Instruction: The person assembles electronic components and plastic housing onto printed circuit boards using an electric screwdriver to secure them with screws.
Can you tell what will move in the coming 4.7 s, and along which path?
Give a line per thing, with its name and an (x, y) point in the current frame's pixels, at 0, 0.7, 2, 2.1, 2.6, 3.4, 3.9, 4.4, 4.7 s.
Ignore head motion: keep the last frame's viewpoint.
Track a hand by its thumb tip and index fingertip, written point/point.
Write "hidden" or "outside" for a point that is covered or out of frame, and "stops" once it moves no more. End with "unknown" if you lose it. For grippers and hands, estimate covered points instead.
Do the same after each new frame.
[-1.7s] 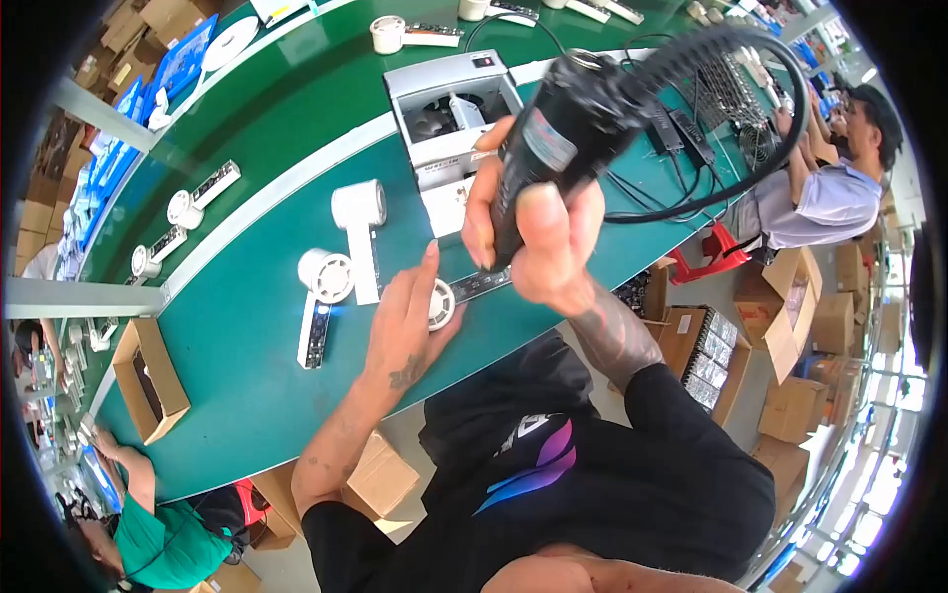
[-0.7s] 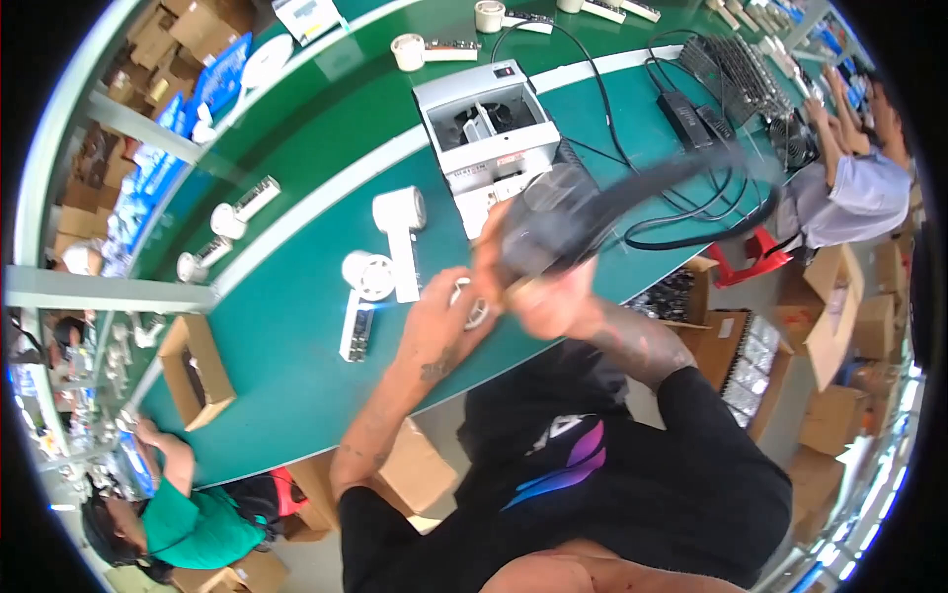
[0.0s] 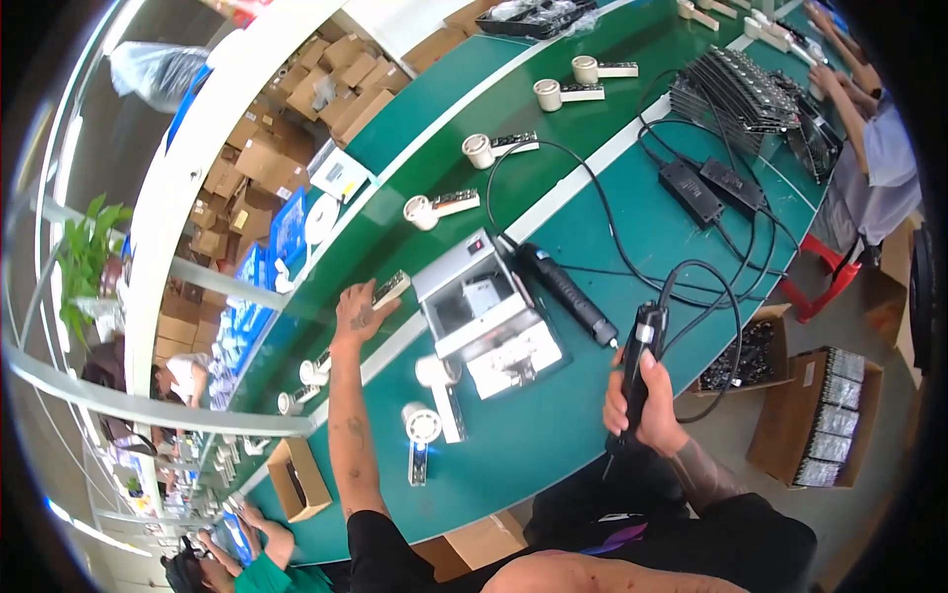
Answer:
black electric screwdriver: (637, 371) (636, 354) (517, 344) (527, 340) (538, 353) (530, 371) (491, 349) (554, 376) (575, 407)
white handheld fan with exposed circuit board: (381, 295) (354, 322) stops
white handheld fan with exposed circuit board: (438, 208) (444, 202) (529, 421) stops
left hand: (392, 306)/(373, 281) (448, 207)/(445, 199) (540, 432)/(532, 416) stops
right hand: (651, 348)/(616, 363) (643, 349)/(610, 364) (476, 379)/(477, 324) (489, 384)/(489, 323) (509, 398)/(513, 329) (517, 424)/(510, 342) (467, 401)/(473, 335) (529, 426)/(525, 355) (537, 460)/(535, 386)

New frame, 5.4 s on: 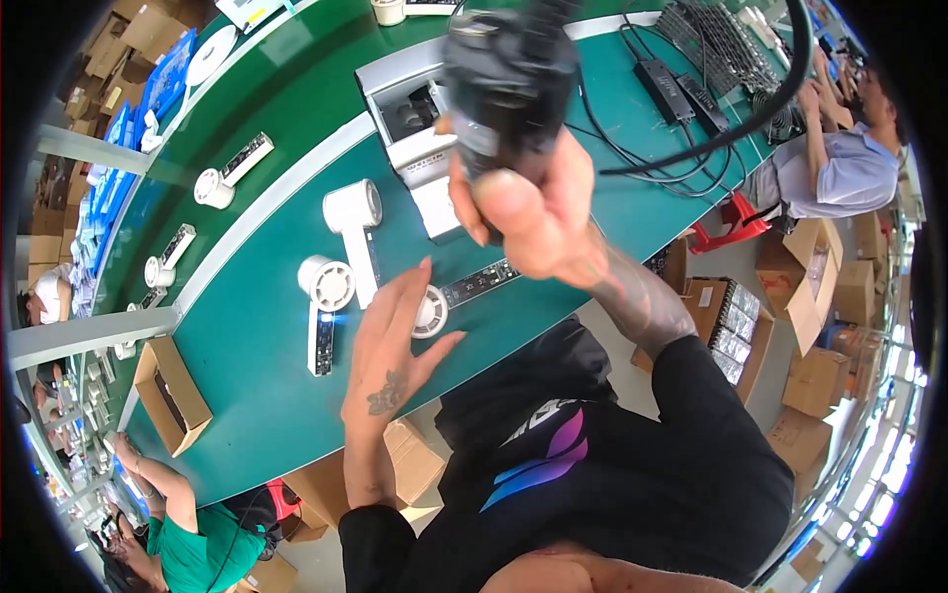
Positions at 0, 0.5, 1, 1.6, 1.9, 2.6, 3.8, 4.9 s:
black electric screwdriver: (507, 104) (506, 161) (461, 189) (630, 121) (506, 61) (480, 204) (594, 227) (482, 121)
white handheld fan with exposed circuit board: (453, 295) (437, 306) (433, 309) (456, 283) (461, 277) (442, 298) (280, 109) (280, 109)
white handheld fan with exposed circuit board: (407, 7) (407, 7) (407, 7) (407, 7) (407, 7) (407, 7) (407, 7) (465, 305)
left hand: (455, 335)/(430, 263) (448, 327)/(465, 303) (450, 330)/(465, 304) (454, 313)/(474, 290) (457, 298)/(444, 261) (460, 305)/(419, 255) (348, 67)/(352, 29) (451, 326)/(480, 289)
right hand: (486, 180)/(451, 120) (524, 248)/(423, 149) (443, 272)/(394, 185) (683, 221)/(497, 82) (503, 108)/(439, 66) (472, 287)/(419, 187) (628, 199)/(573, 201) (460, 212)/(454, 117)

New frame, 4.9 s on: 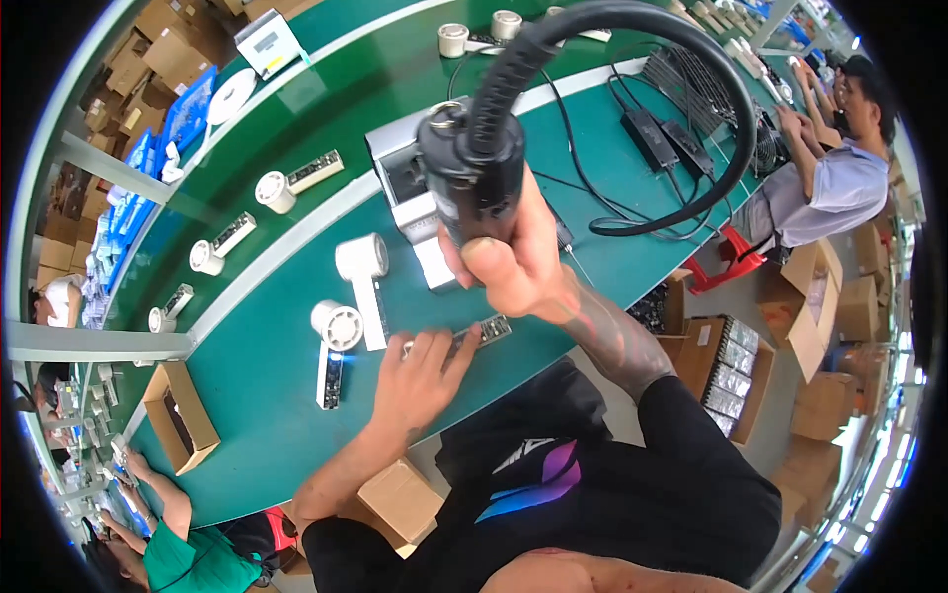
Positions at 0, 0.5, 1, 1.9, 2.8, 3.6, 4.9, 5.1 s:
black electric screwdriver: (474, 178) (551, 211) (546, 241) (554, 231) (467, 141) (460, 250) (536, 213) (564, 133)
left hand: (451, 363)/(477, 329) (455, 356)/(475, 322) (455, 356)/(475, 321) (455, 355)/(476, 321) (473, 359)/(456, 303) (455, 369)/(429, 322) stops
right hand: (455, 253)/(452, 175) (547, 257)/(514, 172) (546, 301)/(501, 234) (565, 281)/(519, 212) (448, 206)/(446, 145) (478, 316)/(418, 252) (559, 277)/(474, 177) (598, 195)/(489, 119)

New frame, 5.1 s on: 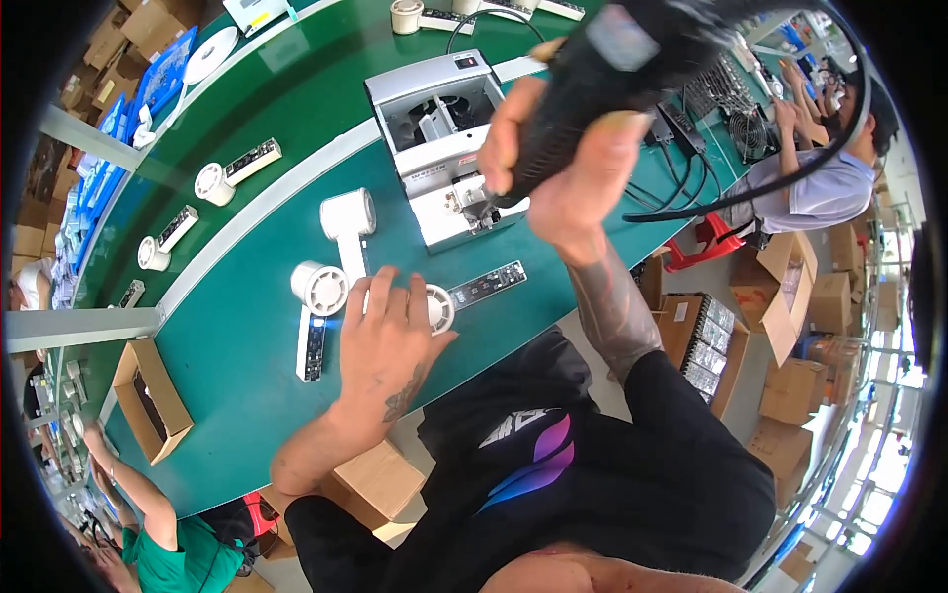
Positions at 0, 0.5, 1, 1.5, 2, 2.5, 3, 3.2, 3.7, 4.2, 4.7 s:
black electric screwdriver: (600, 82) (561, 180) (505, 216) (656, 217) (561, 242) (542, 246) (682, 170) (585, 95) (576, 159) (549, 182) (536, 194)
white handheld fan with exposed circuit board: (461, 296) (449, 302) (440, 311) (436, 344) (312, 106) (300, 117) stops
white handheld fan with exposed circuit board: (427, 16) (427, 16) (427, 16) (427, 16) (427, 16) outside outside (444, 287) (458, 290) (467, 293) (462, 297)
left hand: (444, 337)/(418, 281) (443, 337)/(417, 282) (445, 340)/(420, 285) (403, 369)/(397, 313) (292, 143)/(277, 116) (401, 41)/(416, 26) (250, 106)/(253, 80) (392, 317)/(411, 269) unknown
right hand: (648, 138)/(508, 66) (582, 235)/(479, 153) (515, 294)/(438, 189) (695, 230)/(569, 173) (601, 227)/(545, 222) (566, 225)/(515, 231) (716, 199)/(619, 132) (574, 157)/(511, 75) (596, 213)/(511, 138) (571, 241)/(492, 183) (563, 256)/(480, 200)

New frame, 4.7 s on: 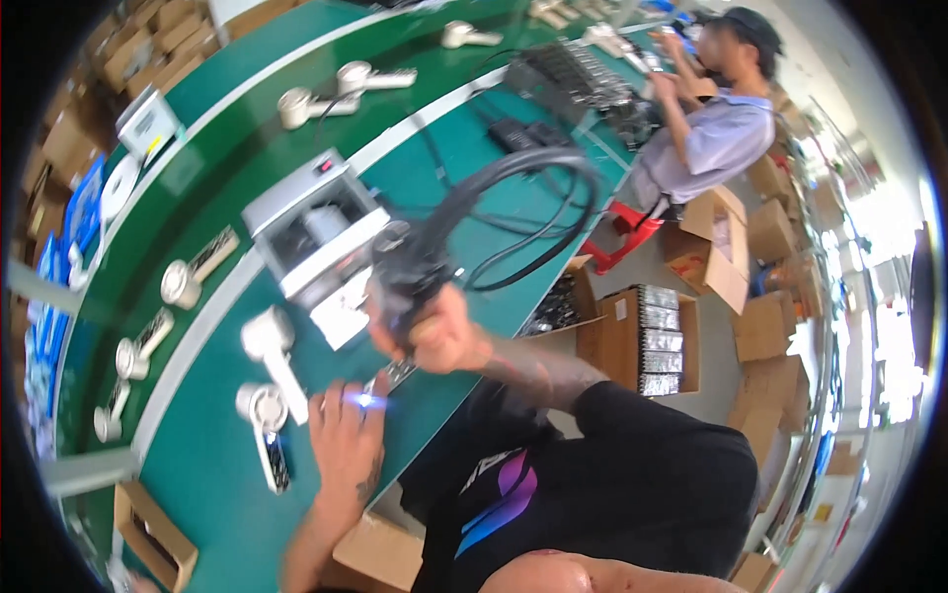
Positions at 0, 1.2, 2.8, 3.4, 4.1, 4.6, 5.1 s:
black electric screwdriver: (406, 282) (441, 260) (401, 234) (356, 284) (374, 174) (390, 159) (409, 252)
white handheld fan with exposed circuit board: (379, 385) (380, 380) (375, 376) (370, 386) (390, 363) (392, 363) (384, 372)
left hand: (372, 414)/(379, 377) (376, 412)/(383, 374) (375, 415)/(341, 365) (377, 414)/(348, 366) (384, 409)/(353, 364) (385, 407)/(354, 362) (391, 404)/(360, 357)
right hand: (436, 336)/(365, 297) (462, 308)/(394, 249) (410, 274)/(344, 235) (382, 332)/(318, 286) (391, 219)/(346, 184) (419, 215)/(359, 170) (445, 294)/(353, 261)

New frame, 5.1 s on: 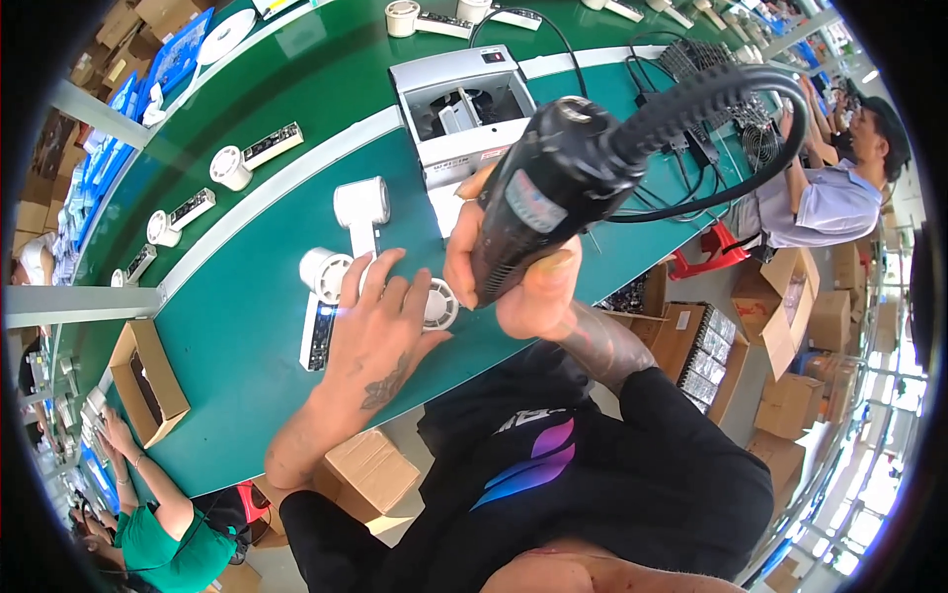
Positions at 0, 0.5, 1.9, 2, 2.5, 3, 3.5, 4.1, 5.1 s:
black electric screwdriver: (541, 196) (546, 220) (576, 243) (565, 243) (570, 233) (492, 283) (496, 285) (488, 306) (482, 290)
white handheld fan with exposed circuit board: (446, 302) (447, 303) (331, 107) stops
white handheld fan with exposed circuit board: (424, 21) (424, 21) (424, 21) (416, 28) (342, 49) (463, 323) (464, 323) (439, 345) (455, 326)
left hand: (440, 336)/(426, 278) (441, 334)/(429, 277) (389, 37)/(406, 14) (399, 32)/(419, 13) (312, 86)/(333, 45) (451, 346)/(463, 304) (458, 344)/(459, 322) (444, 347)/(450, 319) (453, 366)/(459, 320)
right hand: (580, 269)/(462, 178) (567, 296)/(463, 197) (602, 232)/(546, 226) (593, 235)/(539, 229) (592, 228)/(543, 225) (485, 324)/(507, 268) (488, 328)/(508, 268) (501, 328)/(502, 278) (495, 329)/(498, 275)

